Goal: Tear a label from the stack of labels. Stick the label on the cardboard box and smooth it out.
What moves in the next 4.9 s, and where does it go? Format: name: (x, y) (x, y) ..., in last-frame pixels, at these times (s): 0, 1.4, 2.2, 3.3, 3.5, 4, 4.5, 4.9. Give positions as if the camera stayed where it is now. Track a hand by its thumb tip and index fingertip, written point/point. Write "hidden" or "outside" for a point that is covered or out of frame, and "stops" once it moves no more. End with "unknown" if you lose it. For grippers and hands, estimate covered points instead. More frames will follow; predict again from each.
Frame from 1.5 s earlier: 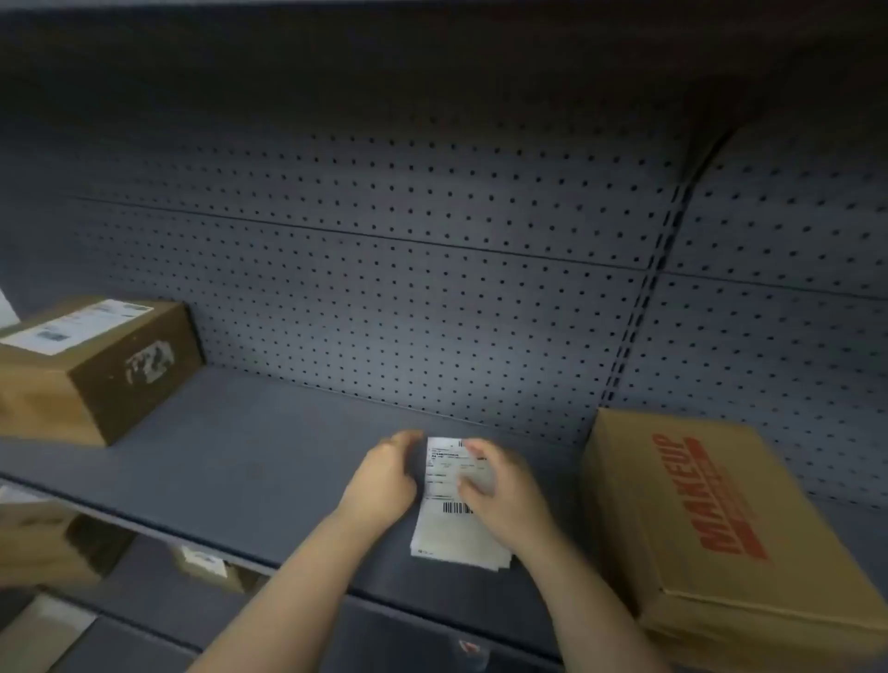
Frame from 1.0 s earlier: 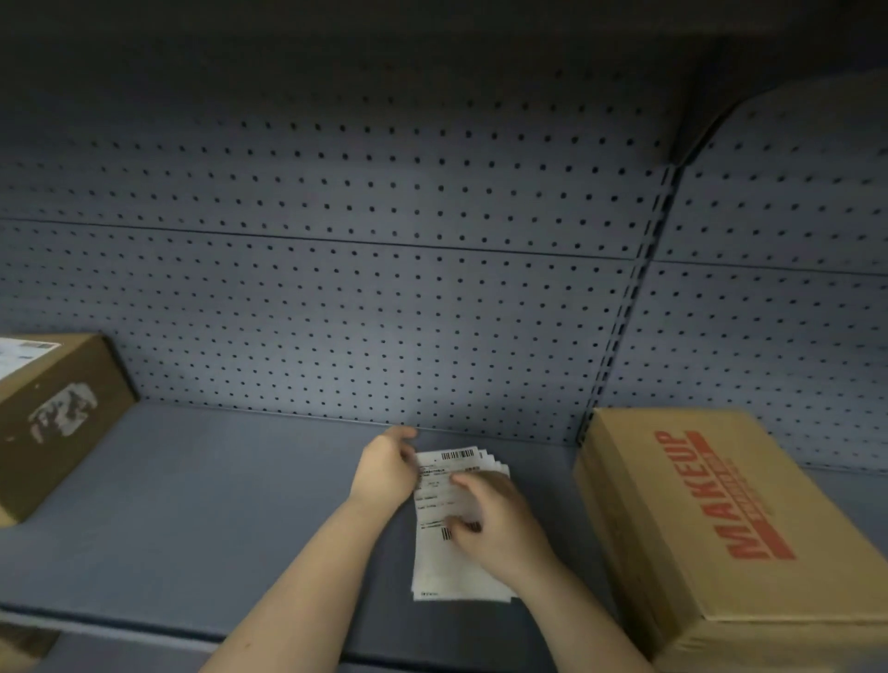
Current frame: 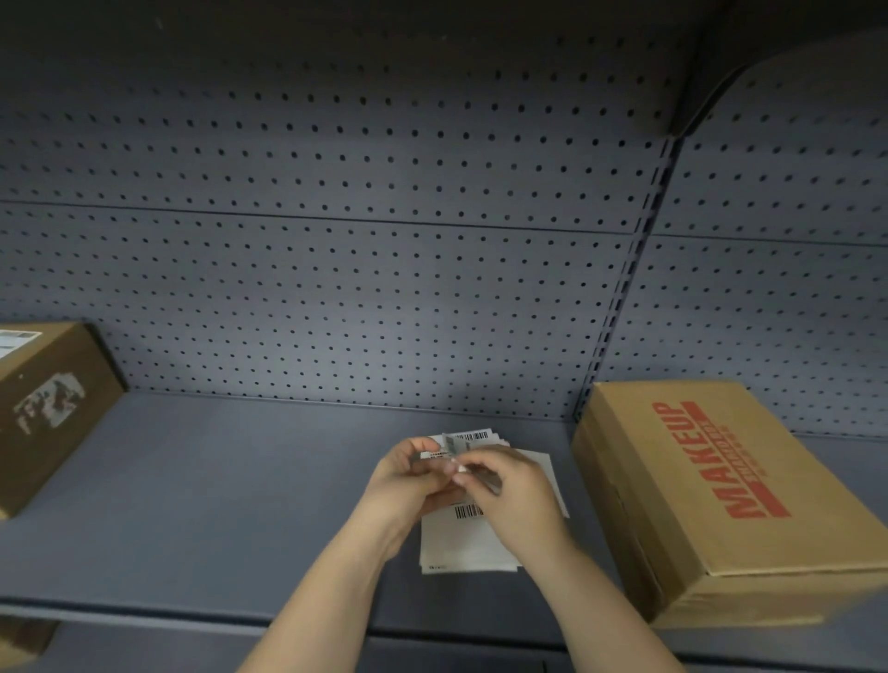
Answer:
white barcode shipping label: (499, 472) (466, 469) (465, 463) (525, 435) (582, 433) (637, 452) (618, 421) (584, 415)
curled white label backing paper: hidden hidden hidden (462, 469) (479, 463) (467, 469) (450, 479) (436, 487)
left hand: (454, 474)/(445, 452) (467, 461)/(433, 440) (467, 464)/(429, 439) (424, 461)/(406, 442) (419, 450)/(418, 421) (413, 444)/(435, 436) (633, 517)/(618, 425) (578, 423)/(594, 390)
right hand: (456, 476)/(453, 462) (477, 469)/(459, 454) (470, 462)/(462, 453) (609, 416)/(612, 428) (670, 402)/(666, 421) (703, 414)/(700, 440) (659, 378)/(655, 400) (602, 368)/(600, 345)

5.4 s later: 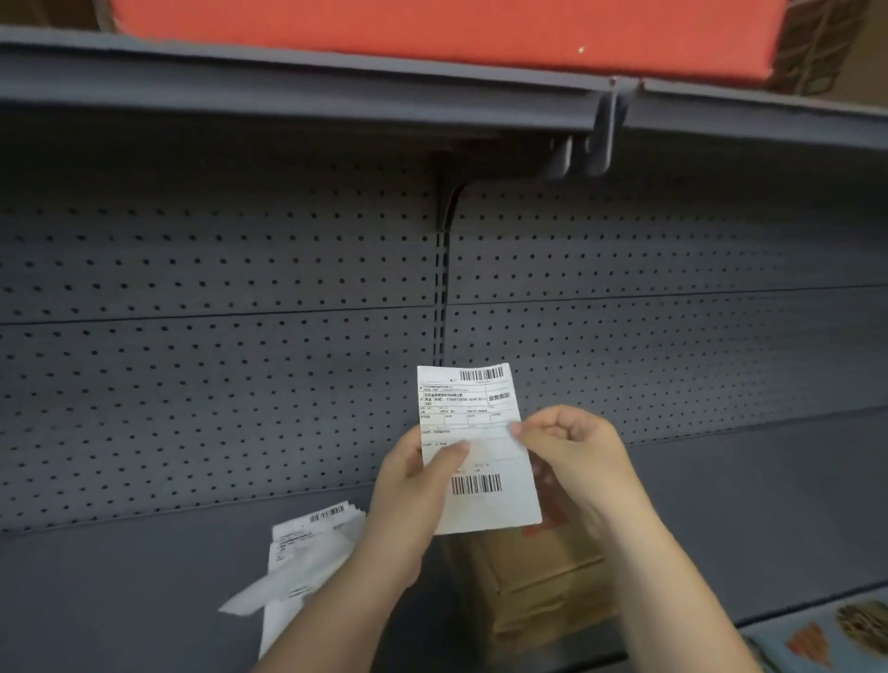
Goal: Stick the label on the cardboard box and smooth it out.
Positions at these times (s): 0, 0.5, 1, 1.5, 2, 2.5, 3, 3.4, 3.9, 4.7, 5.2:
white barcode shipping label: (476, 448) (523, 462) (522, 481) stops
left hand: (463, 442)/(466, 421) (507, 443)/(481, 475) (501, 463)/(478, 483) (506, 465)/(491, 492) (511, 463)/(491, 481) (504, 497)/(518, 488) (505, 491)/(524, 475) (493, 489)/(502, 477) (495, 489)/(504, 481) (493, 483)/(503, 459) (498, 481)/(472, 430)
right hand: (509, 426)/(519, 436) (550, 431)/(557, 439) (544, 457)/(551, 460) (552, 459)/(562, 467) (551, 461)/(557, 452) (542, 487)/(532, 485) (524, 479)/(507, 470) (549, 455)/(536, 452) (531, 446)/(516, 437) (510, 449)/(492, 437) (543, 447)/(535, 428)

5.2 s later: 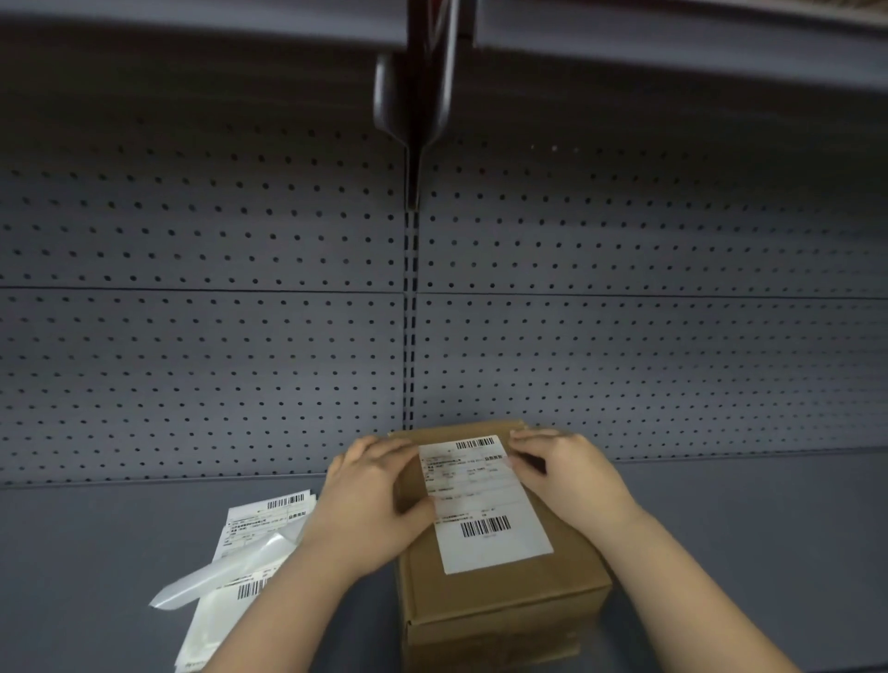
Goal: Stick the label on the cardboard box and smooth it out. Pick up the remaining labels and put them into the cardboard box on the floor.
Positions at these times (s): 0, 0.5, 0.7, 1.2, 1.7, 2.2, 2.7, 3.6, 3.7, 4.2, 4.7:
curled white label backing paper: (229, 569) (229, 569) (229, 569) (229, 569) (229, 569) (229, 569) (229, 569) (192, 572) (171, 562) (605, 641) hidden
left hand: (440, 496)/(429, 433) (461, 566)/(454, 529) (444, 562)/(439, 532) (483, 613)/(462, 566) (511, 625)/(512, 577) (480, 621)/(463, 581) (234, 548)/(240, 507) (158, 614)/(157, 573) (148, 600)/(146, 543) (507, 622)/(529, 521) unknown
right hand: (509, 459)/(504, 436) (514, 533)/(503, 508) (523, 536)/(525, 511) (540, 554)/(530, 537) (515, 588)/(491, 571) (559, 567)/(543, 559) (350, 528)/(333, 498) (232, 576)/(229, 554) (212, 580)/(207, 554) outside/(654, 633) unknown

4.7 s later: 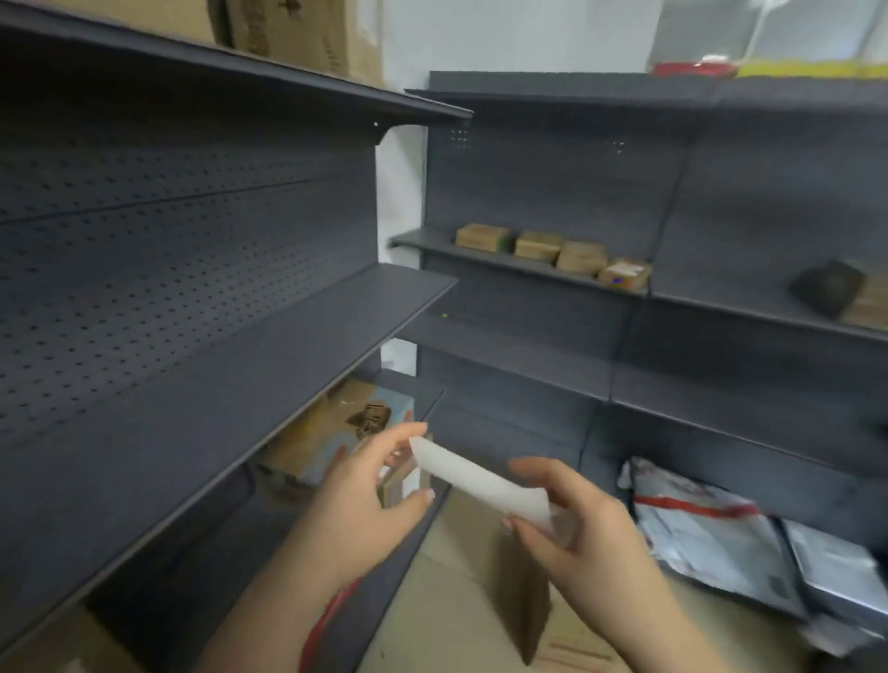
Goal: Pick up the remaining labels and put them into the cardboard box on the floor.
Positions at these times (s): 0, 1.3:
curled white label backing paper: (483, 486) (628, 486)
left hand: (427, 491)/(431, 428) (582, 465)/(584, 444)
right hand: (508, 530)/(505, 481) (630, 501)/(646, 472)

